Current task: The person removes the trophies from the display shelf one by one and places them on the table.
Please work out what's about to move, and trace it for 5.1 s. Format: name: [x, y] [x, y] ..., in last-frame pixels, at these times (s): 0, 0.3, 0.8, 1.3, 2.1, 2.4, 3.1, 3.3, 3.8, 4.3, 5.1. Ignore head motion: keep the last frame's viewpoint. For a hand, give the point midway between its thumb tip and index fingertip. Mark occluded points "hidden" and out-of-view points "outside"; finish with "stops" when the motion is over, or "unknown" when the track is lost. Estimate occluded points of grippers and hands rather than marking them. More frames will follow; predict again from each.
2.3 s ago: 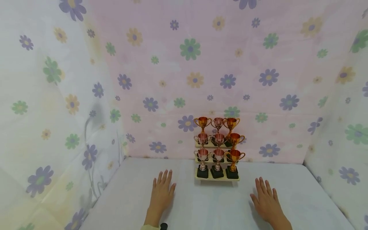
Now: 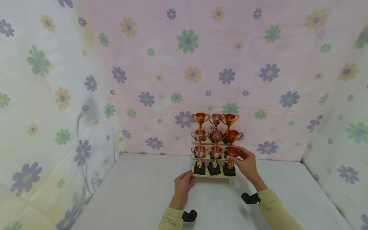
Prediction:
small gold trophy: [231, 161] [231, 161] [232, 162] [238, 164] [251, 160] [251, 157] [247, 154] stops
right hand: [226, 151] [226, 151] [228, 152] [236, 154] [250, 152] [249, 149] [244, 145] [243, 145] [244, 147] [245, 157] [235, 165]

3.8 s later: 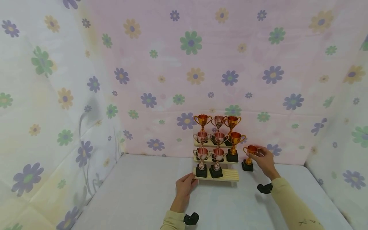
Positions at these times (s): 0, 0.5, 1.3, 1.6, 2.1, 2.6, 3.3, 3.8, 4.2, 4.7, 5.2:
small rose-bronze trophy: [217, 163] [217, 163] [217, 163] [217, 163] [217, 163] [217, 163] [217, 164] [222, 166] [230, 171] [243, 176] [259, 176]
right hand: [246, 150] [248, 160] [238, 167] [230, 161] [219, 153] [214, 153] [214, 154] [219, 158] [228, 163] [242, 168] [260, 167]

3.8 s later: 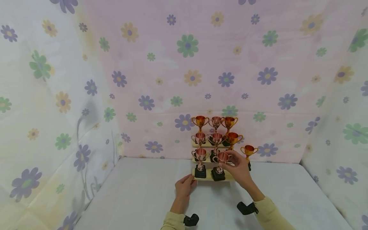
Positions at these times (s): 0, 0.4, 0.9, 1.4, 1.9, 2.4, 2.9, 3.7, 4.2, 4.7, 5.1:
small rose-bronze trophy: [220, 166] [229, 171] [241, 175] [257, 175] [266, 171] [266, 163] [265, 159] stops
right hand: [217, 158] [226, 163] [240, 167] [258, 166] [266, 162] [263, 155] [262, 151] [263, 158] [253, 186] [229, 173] [212, 161]

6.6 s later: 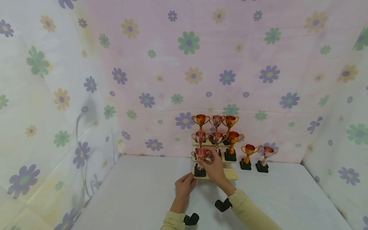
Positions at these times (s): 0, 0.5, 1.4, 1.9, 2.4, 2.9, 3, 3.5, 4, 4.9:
small rose-bronze trophy: [201, 162] [200, 164] [212, 171] [224, 178] [241, 185] [261, 187] [265, 187] [279, 181] [283, 174] [285, 162]
right hand: [196, 154] [196, 158] [208, 165] [220, 172] [239, 179] [260, 180] [264, 179] [278, 173] [282, 166] [282, 155]

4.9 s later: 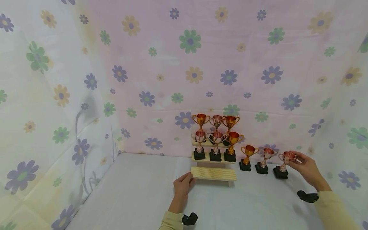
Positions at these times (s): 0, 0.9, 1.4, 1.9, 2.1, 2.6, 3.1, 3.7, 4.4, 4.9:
small gold trophy: [232, 147] [232, 147] [232, 147] [232, 147] [232, 147] [232, 147] [232, 147] [235, 148] [244, 153] [251, 161]
right hand: [282, 157] [281, 157] [283, 165] [269, 181] [257, 169] [239, 140] [230, 136] [233, 138] [243, 145] [251, 154]

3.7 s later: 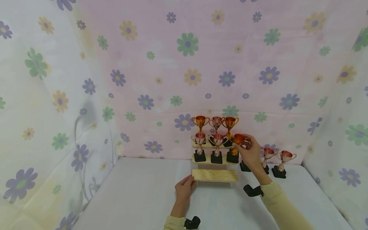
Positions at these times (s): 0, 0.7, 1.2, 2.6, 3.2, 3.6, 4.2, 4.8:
small gold trophy: [236, 148] [244, 154] [252, 161] [252, 169] stops
right hand: [233, 139] [244, 145] [251, 154] [249, 160] [250, 169] [252, 184] [243, 173] [224, 143]

